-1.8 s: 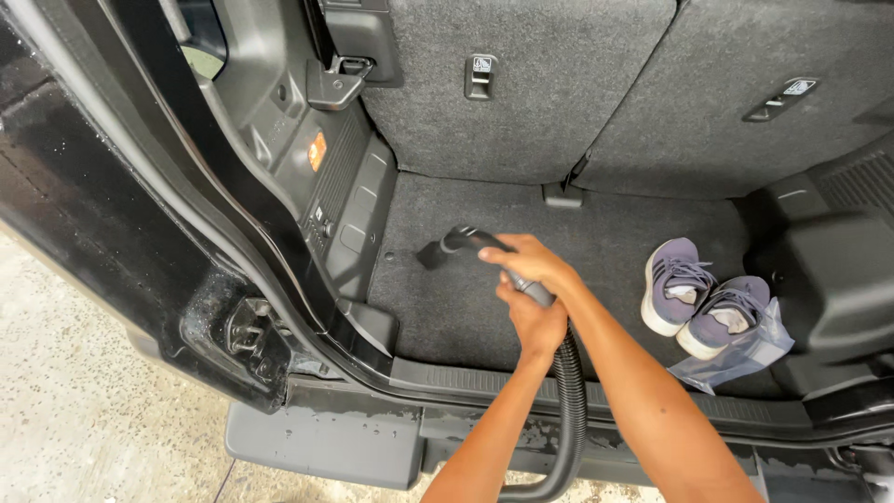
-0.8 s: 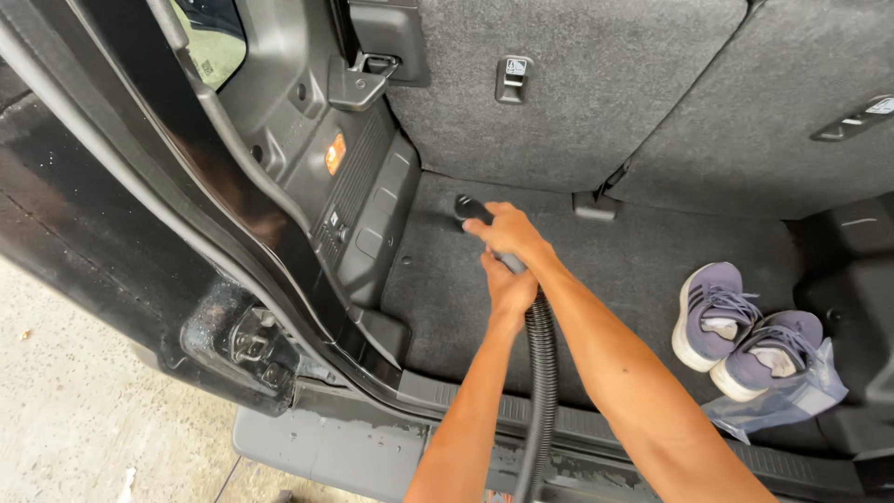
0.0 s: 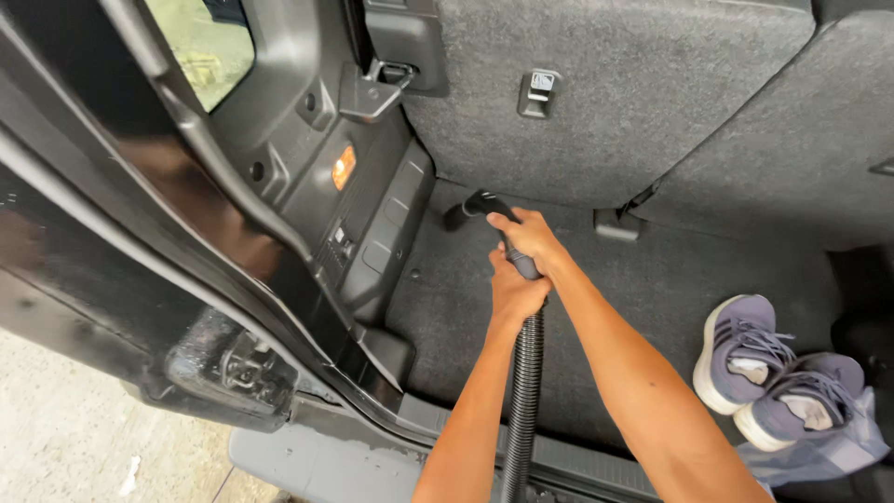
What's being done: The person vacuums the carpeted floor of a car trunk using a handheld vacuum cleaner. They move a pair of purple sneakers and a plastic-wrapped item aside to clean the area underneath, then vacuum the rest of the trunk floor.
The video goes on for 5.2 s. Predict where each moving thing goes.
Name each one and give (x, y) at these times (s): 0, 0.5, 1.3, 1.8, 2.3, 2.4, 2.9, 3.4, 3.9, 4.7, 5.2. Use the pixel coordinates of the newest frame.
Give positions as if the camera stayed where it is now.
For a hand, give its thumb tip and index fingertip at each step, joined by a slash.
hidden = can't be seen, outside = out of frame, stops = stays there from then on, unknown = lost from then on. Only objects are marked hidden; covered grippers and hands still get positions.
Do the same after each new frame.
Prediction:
black vacuum hose with nozzle: (511, 235) (637, 270) (608, 343) (587, 376) (581, 447) (544, 456) outside (579, 463) (589, 457) (634, 385) (610, 338)
left hand: (556, 284)/(514, 254) (679, 348)/(644, 307) (648, 438)/(614, 382) (619, 465)/(581, 410) outside/(567, 455) outside/(529, 466) outside outside/(572, 490) outside/(575, 480) (647, 485)/(618, 405) (654, 421)/(608, 358)
right hand: (489, 218)/(506, 218) (627, 249)/(652, 251) (587, 323)/(606, 316) (571, 350)/(587, 352) (553, 418)/(573, 410) (515, 426)/(531, 402) (560, 474)/(581, 444) (563, 429)/(594, 417) (574, 428)/(616, 424) (612, 351)/(647, 357) (603, 312)/(619, 318)

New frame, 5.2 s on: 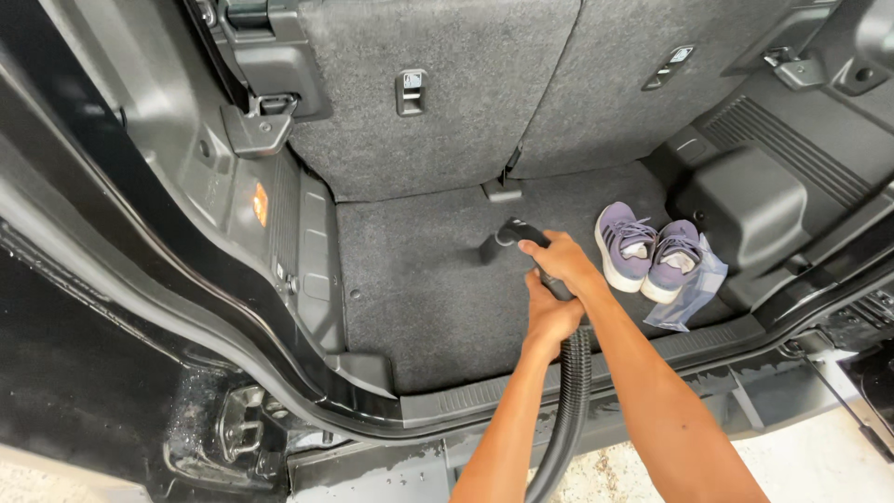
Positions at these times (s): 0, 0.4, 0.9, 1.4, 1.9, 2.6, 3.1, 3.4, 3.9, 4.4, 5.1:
black vacuum hose with nozzle: (541, 257) (532, 250) (539, 233) (503, 249) (491, 241) (436, 271) (426, 243) (391, 239) (444, 223) (412, 205) (473, 184)
left hand: (599, 287)/(546, 269) (584, 295)/(538, 263) (581, 274)/(541, 248) (563, 274)/(503, 263) (539, 292)/(503, 260) (514, 263)/(442, 272) (471, 289)/(430, 259) (426, 300)/(399, 262) (493, 241)/(459, 230) (477, 209)/(430, 215) (526, 199)/(488, 195)
right hand: (526, 245)/(537, 247) (515, 237)/(524, 241) (524, 222)/(543, 220) (474, 247)/(489, 239) (471, 233)/(479, 235) (428, 276)/(424, 257) (414, 242)/(421, 243) (377, 237)/(391, 237) (428, 222)/(446, 206) (398, 212)/(400, 194) (457, 190)/(465, 186)

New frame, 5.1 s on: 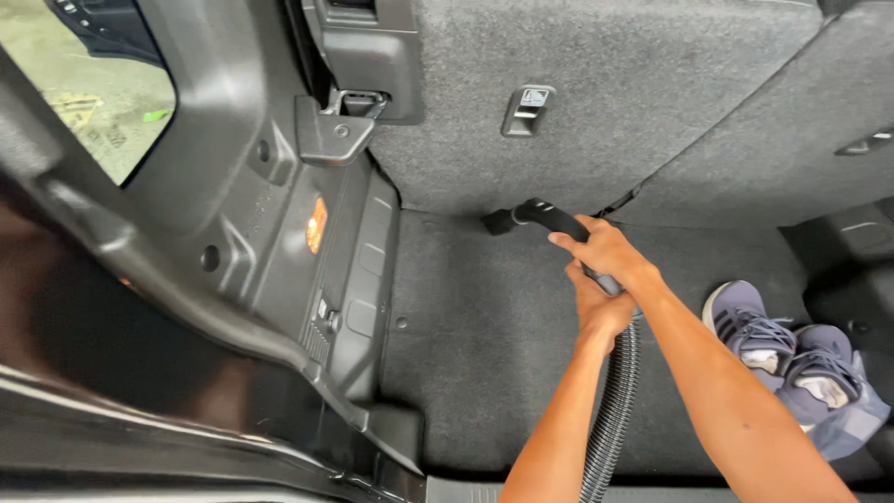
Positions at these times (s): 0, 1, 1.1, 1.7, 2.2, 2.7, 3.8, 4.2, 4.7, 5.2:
black vacuum hose with nozzle: (576, 239) (585, 297) (606, 301) (553, 440) outside outside outside outside (762, 492) outside
left hand: (650, 283)/(593, 258) (673, 362)/(580, 313) (692, 376)/(608, 315) outside/(532, 452) outside outside outside outside outside/(746, 492) outside
right hand: (552, 239)/(561, 234) (559, 280)/(580, 276) (589, 283)/(609, 280) (519, 437)/(517, 418) outside outside outside outside (713, 453)/(728, 442) outside/(780, 502)

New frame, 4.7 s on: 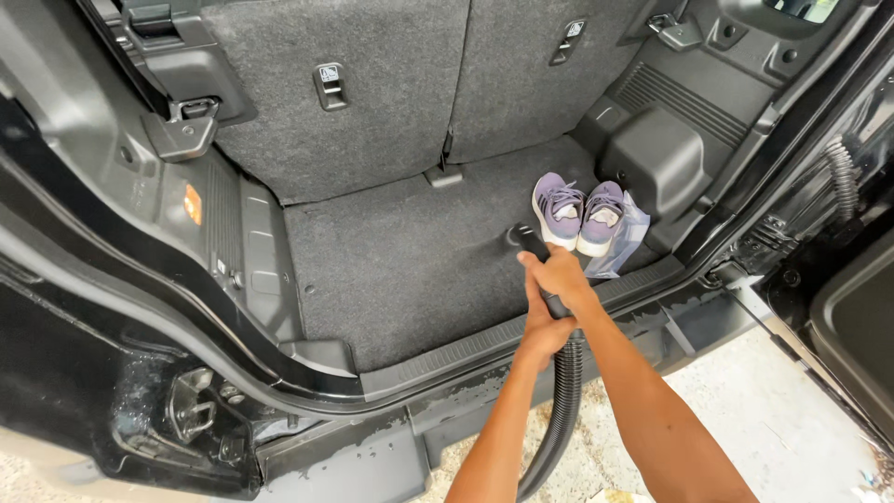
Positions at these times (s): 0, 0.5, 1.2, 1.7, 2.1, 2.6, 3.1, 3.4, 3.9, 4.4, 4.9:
black vacuum hose with nozzle: (541, 261) (563, 270) (549, 260) (470, 230) (493, 218) (600, 275) (639, 290) (619, 288) (510, 350) (443, 425) (479, 474)
left hand: (592, 310)/(530, 264) (637, 312)/(556, 276) (620, 292)/(539, 267) (538, 244)/(462, 235) (556, 228)/(489, 219) (664, 323)/(586, 282) (713, 337)/(630, 298) (702, 332)/(610, 289) (585, 390)/(491, 347) (545, 490)/(441, 434) outside/(463, 481)
right hand: (515, 256)/(531, 253) (535, 266)/(549, 261) (520, 257)/(533, 252) (444, 235)/(451, 230) (474, 219)/(491, 213) (583, 271)/(577, 277) (619, 292)/(620, 289) (601, 286)/(617, 279) (477, 344)/(503, 325) (405, 434)/(417, 423) (441, 495)/(444, 466)

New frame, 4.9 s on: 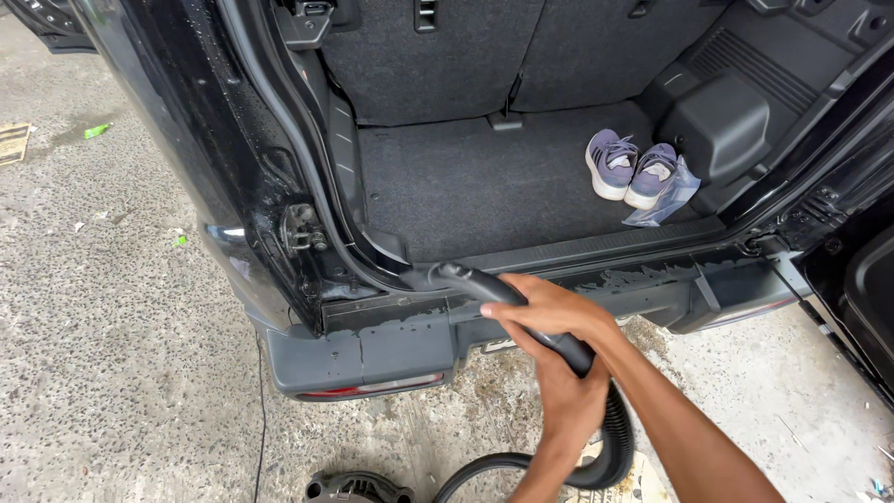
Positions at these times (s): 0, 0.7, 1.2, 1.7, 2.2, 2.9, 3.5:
black vacuum hose with nozzle: (517, 303) (744, 286) (807, 328) (746, 401) outside outside outside
left hand: (601, 345)/(501, 312) (869, 372)/(798, 322) (879, 412)/(806, 337) outside outside outside outside
right hand: (485, 308)/(486, 303) (717, 302)/(716, 265) (779, 322)/(772, 316) (736, 421)/(738, 415) outside outside outside

